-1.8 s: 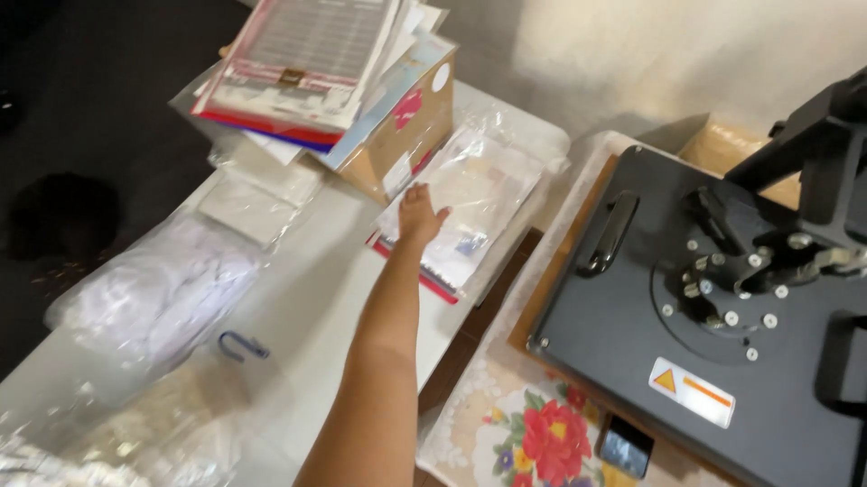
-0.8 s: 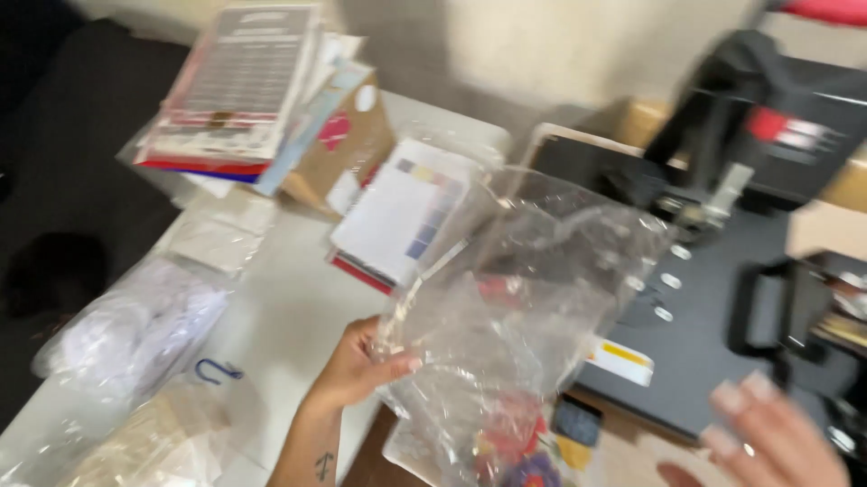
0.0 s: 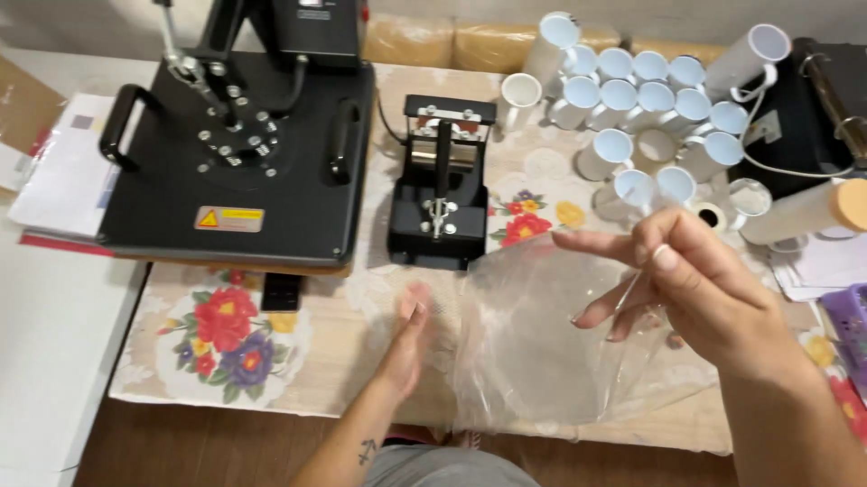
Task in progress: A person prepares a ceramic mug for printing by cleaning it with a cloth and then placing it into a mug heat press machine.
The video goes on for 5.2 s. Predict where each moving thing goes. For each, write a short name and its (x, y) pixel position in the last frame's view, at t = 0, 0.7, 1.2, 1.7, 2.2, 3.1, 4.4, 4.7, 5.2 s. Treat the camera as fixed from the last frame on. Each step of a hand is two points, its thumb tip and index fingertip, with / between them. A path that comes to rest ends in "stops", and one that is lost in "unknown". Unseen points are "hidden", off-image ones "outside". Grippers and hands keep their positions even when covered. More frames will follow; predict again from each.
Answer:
large clear plastic bag holding smaller bags: (549, 331) (589, 301) (641, 348) (575, 342) (524, 351) (525, 350) (507, 344) (503, 341) (509, 348)
left hand: (419, 306)/(422, 286) (503, 298)/(511, 261) (525, 328)/(518, 298) (453, 353)/(457, 337) (448, 355)/(438, 341) (447, 349)/(436, 328) (458, 358)/(428, 346) (444, 359)/(425, 345) (444, 352)/(441, 343)
right hand: (651, 257)/(637, 274) (656, 363)/(624, 334) (646, 320)/(630, 294) (777, 324)/(770, 267) (754, 293)/(752, 276) (613, 311)/(621, 297) (500, 353)/(495, 339) (510, 326)/(501, 326) (528, 353)/(507, 356)

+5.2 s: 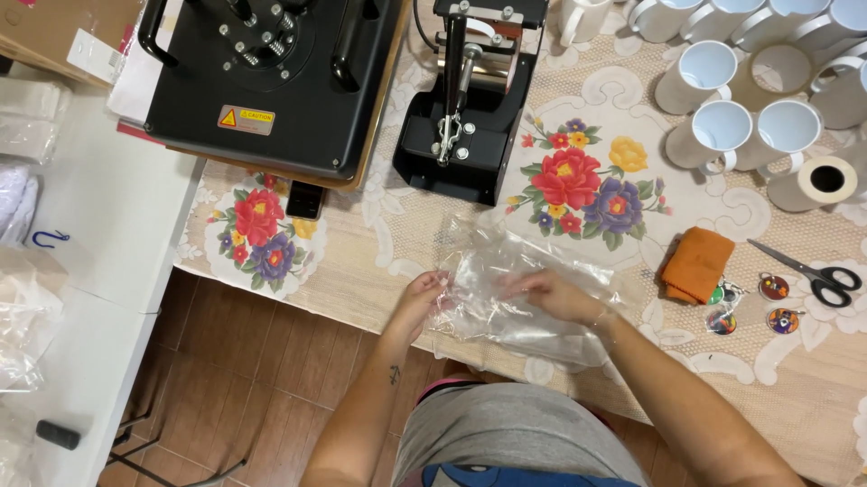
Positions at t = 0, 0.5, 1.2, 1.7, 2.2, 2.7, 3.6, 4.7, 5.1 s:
large clear plastic bag holding smaller bags: (512, 291) (505, 291) (468, 274) (453, 272) (453, 272) (453, 272) (453, 272) (473, 270) (506, 296)
small clear plastic bag: hidden hidden (515, 283) (606, 273) (673, 312) (687, 309) (599, 290) (616, 252) (616, 252)
left hand: (445, 282)/(447, 274) (445, 294)/(439, 275) (403, 284)/(396, 267) (449, 255)/(443, 241) (606, 273)/(610, 250) (536, 230)/(531, 219) (551, 289)/(529, 237) (572, 303)/(595, 275) (470, 268)/(456, 246)
right hand: (524, 299)/(501, 298) (513, 301)/(498, 296) (546, 296)/(543, 275) (643, 272)/(639, 250) (731, 316)/(734, 257) (818, 319)/(826, 274) (666, 343)/(676, 330) (520, 297)/(508, 285) (485, 277)/(474, 250)

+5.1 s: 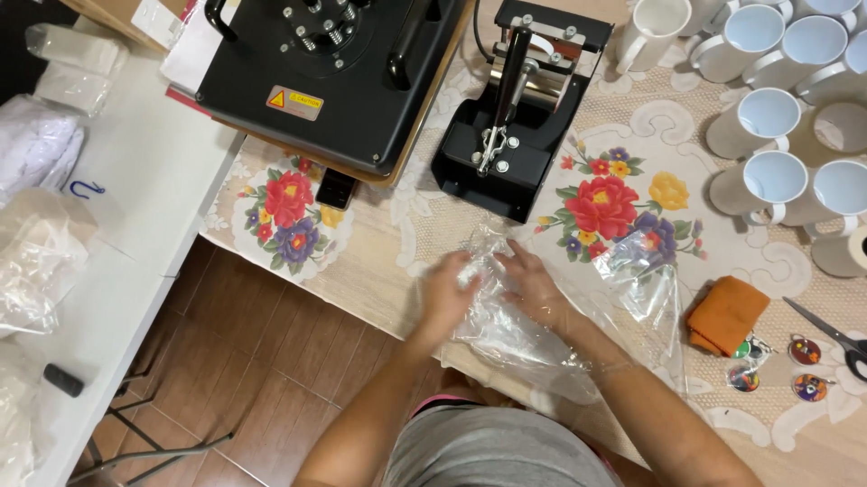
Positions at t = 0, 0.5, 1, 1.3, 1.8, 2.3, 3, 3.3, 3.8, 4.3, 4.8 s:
large clear plastic bag holding smaller bags: (522, 318) (518, 314) (514, 300) (495, 294) (516, 297) stops
small clear plastic bag: hidden hidden (550, 305) (576, 313) (707, 363) (725, 322) (717, 349) (799, 394) (822, 432) (816, 455) (776, 407)
left hand: (491, 284)/(479, 260) (446, 277)/(444, 273) (431, 273)/(431, 272) (410, 282)/(408, 275) (659, 327)/(671, 300) (615, 284)/(614, 273) (654, 297)/(639, 295) (730, 363)/(707, 359) (758, 315)/(750, 319) (840, 355)/(800, 322) (817, 332)/(827, 314)
right hand: (502, 294)/(495, 266) (548, 287)/(545, 283) (593, 288)/(574, 297) (632, 312)/(633, 312) (783, 350)/(781, 327) (825, 373)/(807, 361) (757, 402)/(756, 374) (806, 439)/(839, 374) outside (835, 358)/(819, 335) (846, 345)/(851, 307)

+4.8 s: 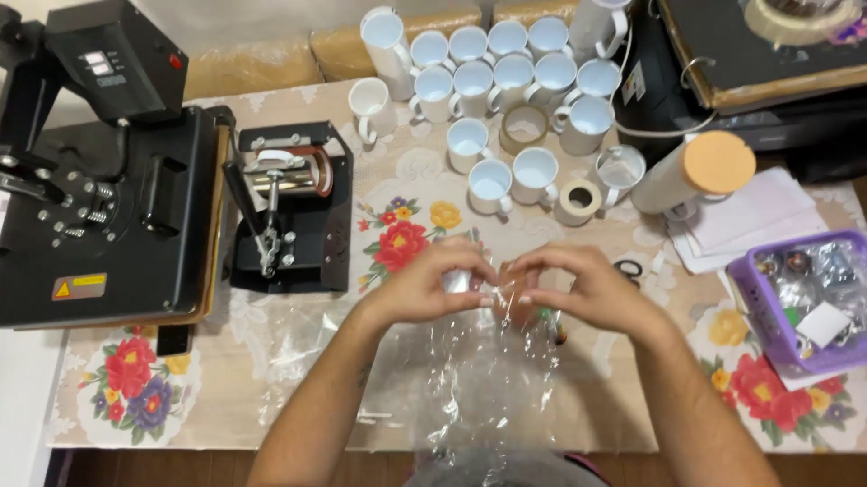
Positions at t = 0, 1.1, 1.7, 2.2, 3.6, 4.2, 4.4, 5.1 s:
small clear plastic bag: (490, 372) (520, 319) (522, 338) (518, 340) (478, 329) (485, 331) (476, 328) (484, 309)
white ceramic mug: (616, 172) (635, 183) (577, 246) (564, 249) (516, 213) (546, 234) (589, 209) (627, 203)
bunch of white paper pieces: (619, 168) (633, 180) (572, 253) (555, 268) hidden hidden hidden (492, 321)
left hand: (490, 302)/(489, 287) (516, 293)/(511, 295) (542, 297)/(542, 296) (543, 301)/(551, 296) (487, 281)/(485, 280) (476, 288)/(478, 288) (473, 293)/(476, 291) (485, 309)/(489, 310)
right hand: (518, 300)/(506, 273) (644, 216)/(631, 217) (614, 264)/(604, 263) (587, 265)/(584, 270) (546, 279)/(541, 283) (595, 246)/(588, 251) (639, 227)/(627, 235) (629, 226)/(630, 226)

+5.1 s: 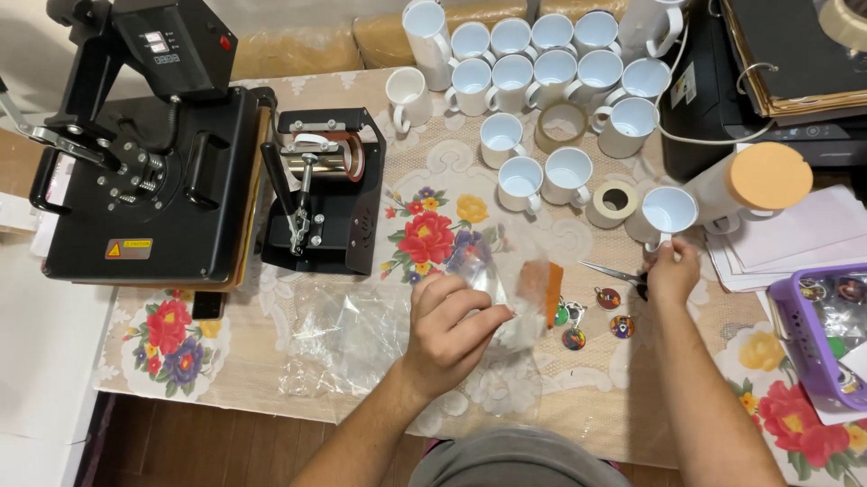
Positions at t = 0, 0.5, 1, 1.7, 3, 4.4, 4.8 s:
small clear plastic bag: (501, 311) (515, 288) (499, 182) (519, 228) (549, 236) (802, 253) (797, 237)
bunch of white paper pieces: (508, 325) (525, 292) (538, 212) (503, 266) (550, 258) (779, 259) (781, 244)
left hand: (502, 312)/(506, 313) (500, 253)/(502, 254) (404, 282)/(381, 171) (458, 204)/(476, 211) (499, 271)/(493, 220) (531, 307)/(534, 303) (482, 329)/(482, 323)
right hand: (664, 241)/(665, 241) (533, 257)/(535, 233) (557, 174)/(566, 181) (582, 212)/(608, 227) (603, 242)/(600, 227) outside/(863, 215) outside/(857, 249)

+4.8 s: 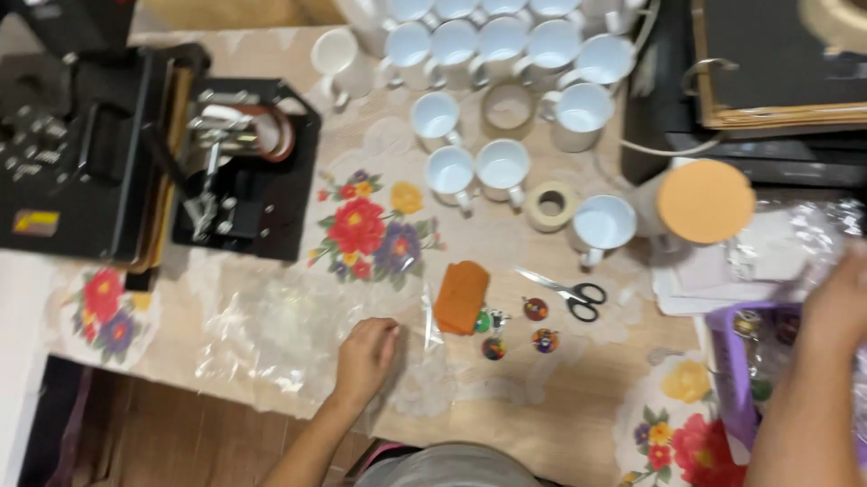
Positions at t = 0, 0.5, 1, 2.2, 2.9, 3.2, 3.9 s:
large clear plastic bag holding smaller bags: (278, 341) (278, 341) (287, 332) (367, 336) (369, 330) (363, 335) (375, 340)
small clear plastic bag: (406, 345) (378, 343) (395, 332) (218, 344) stops
left hand: (393, 334)/(396, 327) (368, 363)/(367, 321) (306, 339)/(321, 321) (292, 341)/(293, 329) stops
right hand: (858, 248)/(826, 275) (412, 304)/(412, 273) (418, 254)/(428, 251) (349, 337)/(345, 338) (383, 288)/(392, 288) (378, 306)/(397, 304) (357, 334)/(352, 310)

